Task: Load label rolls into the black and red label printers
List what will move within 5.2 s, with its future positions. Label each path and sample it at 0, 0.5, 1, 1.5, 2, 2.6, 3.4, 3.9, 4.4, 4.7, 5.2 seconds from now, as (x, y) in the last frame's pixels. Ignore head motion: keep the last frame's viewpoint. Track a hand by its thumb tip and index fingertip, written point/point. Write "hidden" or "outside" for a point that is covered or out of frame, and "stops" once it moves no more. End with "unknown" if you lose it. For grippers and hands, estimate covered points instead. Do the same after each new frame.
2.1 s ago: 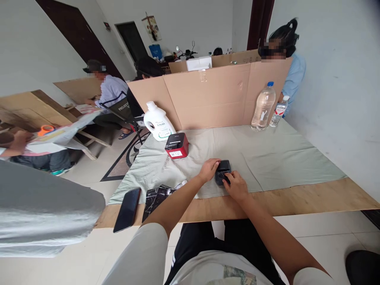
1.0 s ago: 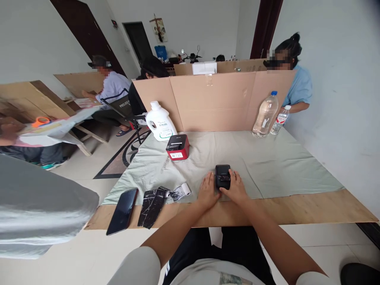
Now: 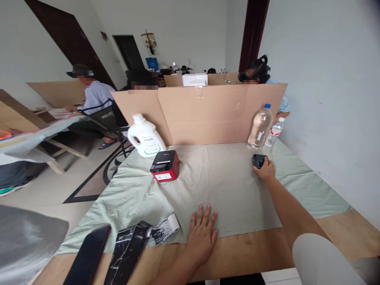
red label printer with black lid: (165, 166) (165, 166) (181, 166) (223, 198) stops
black label roll: hidden hidden hidden hidden hidden hidden (221, 200) (222, 196) (215, 207) (147, 218) (145, 208)
left hand: (215, 233)/(219, 214) (146, 169)/(150, 168) (170, 168)/(175, 164) (211, 201)/(208, 191) (211, 201)/(207, 191) (210, 202)/(212, 184) (213, 185)/(209, 170) (225, 193)/(227, 190) (213, 201)/(219, 191) (151, 209)/(158, 202) (136, 221)/(140, 212)
right hand: (256, 167)/(268, 159) (187, 172)/(190, 161) (191, 181)/(194, 165) (238, 219)/(234, 198) (232, 197)/(225, 197) (229, 208)/(235, 195) (233, 212)/(237, 195) (240, 210)/(236, 195) stops

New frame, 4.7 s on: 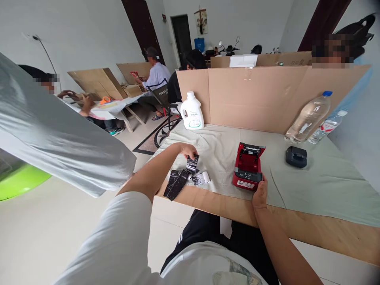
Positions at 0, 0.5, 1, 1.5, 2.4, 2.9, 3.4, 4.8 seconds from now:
red label printer with black lid: (248, 170) (249, 170) (248, 169) (251, 168) (251, 168) (250, 168) (251, 168) (227, 140)
black label roll: (172, 182) (172, 182) (174, 183) (236, 189) (247, 168) (247, 166) hidden hidden
left hand: (194, 160)/(198, 159) (181, 167)/(183, 163) (171, 178)/(175, 172) (237, 183)/(244, 179) (248, 169)/(250, 166) (249, 151)/(254, 152) (245, 165)/(249, 163) (227, 153)/(221, 136)

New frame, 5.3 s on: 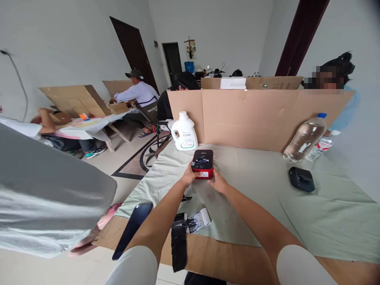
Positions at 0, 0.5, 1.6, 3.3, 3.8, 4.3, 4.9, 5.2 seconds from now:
black label printer: (302, 179) (302, 179) (254, 203) (253, 210) (253, 214) (253, 211) (256, 215) (254, 215)
left hand: (203, 174)/(195, 161) (248, 232)/(248, 213) (250, 248)/(251, 226) unknown
right hand: (210, 183)/(212, 169) (244, 245)/(238, 226) (254, 215)/(260, 199) (254, 214)/(262, 199) (258, 209)/(257, 197) (261, 192)/(258, 190) (270, 216)/(263, 208) (269, 217)/(262, 207)

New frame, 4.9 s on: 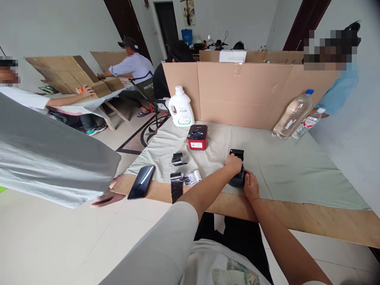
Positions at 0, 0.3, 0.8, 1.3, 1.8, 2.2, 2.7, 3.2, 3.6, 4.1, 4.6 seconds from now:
black label roll: (176, 185) (176, 185) (176, 185) (176, 191) (182, 182) (216, 173) (246, 172) (246, 172) (245, 168) hidden hidden
black label roll: (238, 169) (239, 169) (171, 174) (167, 183) stops
left hand: (239, 167)/(238, 165) (238, 168)/(239, 163) (175, 169)/(180, 164) (174, 177)/(182, 170) (176, 172)/(183, 167) (205, 169)/(211, 164) (237, 168)/(240, 163) (237, 168)/(239, 165) (237, 152)/(238, 149) (234, 169)/(239, 167) (235, 174)/(239, 168)
right hand: (248, 174)/(244, 171) (247, 175)/(244, 170) (246, 175)/(244, 170) (245, 175)/(244, 170) (246, 175)/(244, 171) (234, 178)/(237, 167) (237, 180)/(239, 173) (236, 179)/(236, 174) (235, 178)/(235, 173) (238, 179)/(237, 174) (239, 174)/(237, 167)

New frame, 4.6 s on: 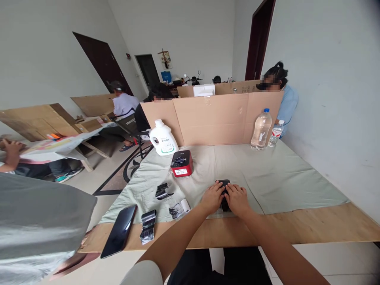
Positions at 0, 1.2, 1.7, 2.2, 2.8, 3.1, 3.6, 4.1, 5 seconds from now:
black label printer: (224, 195) (257, 162) (261, 164) stops
red label printer with black lid: (182, 163) (182, 163) (182, 163) (193, 162) (224, 185) stops
left hand: (222, 195)/(226, 187) (225, 211)/(226, 200) (169, 163)/(170, 162) (185, 160)/(187, 158) (215, 185)/(212, 180) (215, 186)/(211, 177) (213, 190)/(217, 175) (216, 182)/(217, 170) (221, 181)/(222, 176)
right hand: (226, 193)/(224, 187) (253, 163)/(265, 156) (207, 161)/(210, 154) (198, 164)/(198, 158) (236, 189)/(233, 181) (232, 181)/(226, 183) (229, 189)/(234, 181) (231, 191)/(236, 181) (240, 191)/(235, 183)

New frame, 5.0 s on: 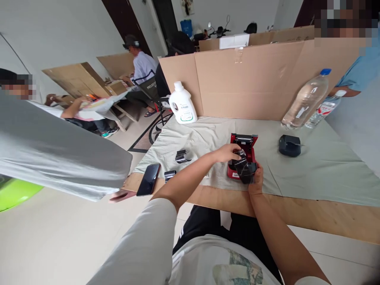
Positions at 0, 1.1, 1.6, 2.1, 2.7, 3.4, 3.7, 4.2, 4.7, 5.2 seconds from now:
red label printer with black lid: (242, 161) (242, 161) (242, 159) (242, 159) (242, 159) (243, 161) (243, 159) (242, 159) (240, 160) (205, 131)
black label roll: (242, 163) (195, 162) stops
black label roll: (182, 157) (179, 157) (223, 165) (242, 161) (241, 161) hidden hidden hidden hidden hidden
left hand: (241, 157)/(243, 152) (178, 157)/(180, 151) (224, 163)/(230, 156) (242, 158)/(244, 153) (243, 152)/(245, 152) (235, 155)/(242, 153) (241, 168)/(243, 159) (235, 174)/(243, 162) unknown
right hand: (260, 170)/(255, 161) (259, 169)/(254, 161) (230, 178)/(238, 159) (242, 173)/(242, 168) (242, 172)/(242, 169) (242, 171)/(241, 169) (243, 171)/(250, 160) (241, 178)/(244, 157) (247, 164)/(249, 156) (208, 129)/(209, 127)

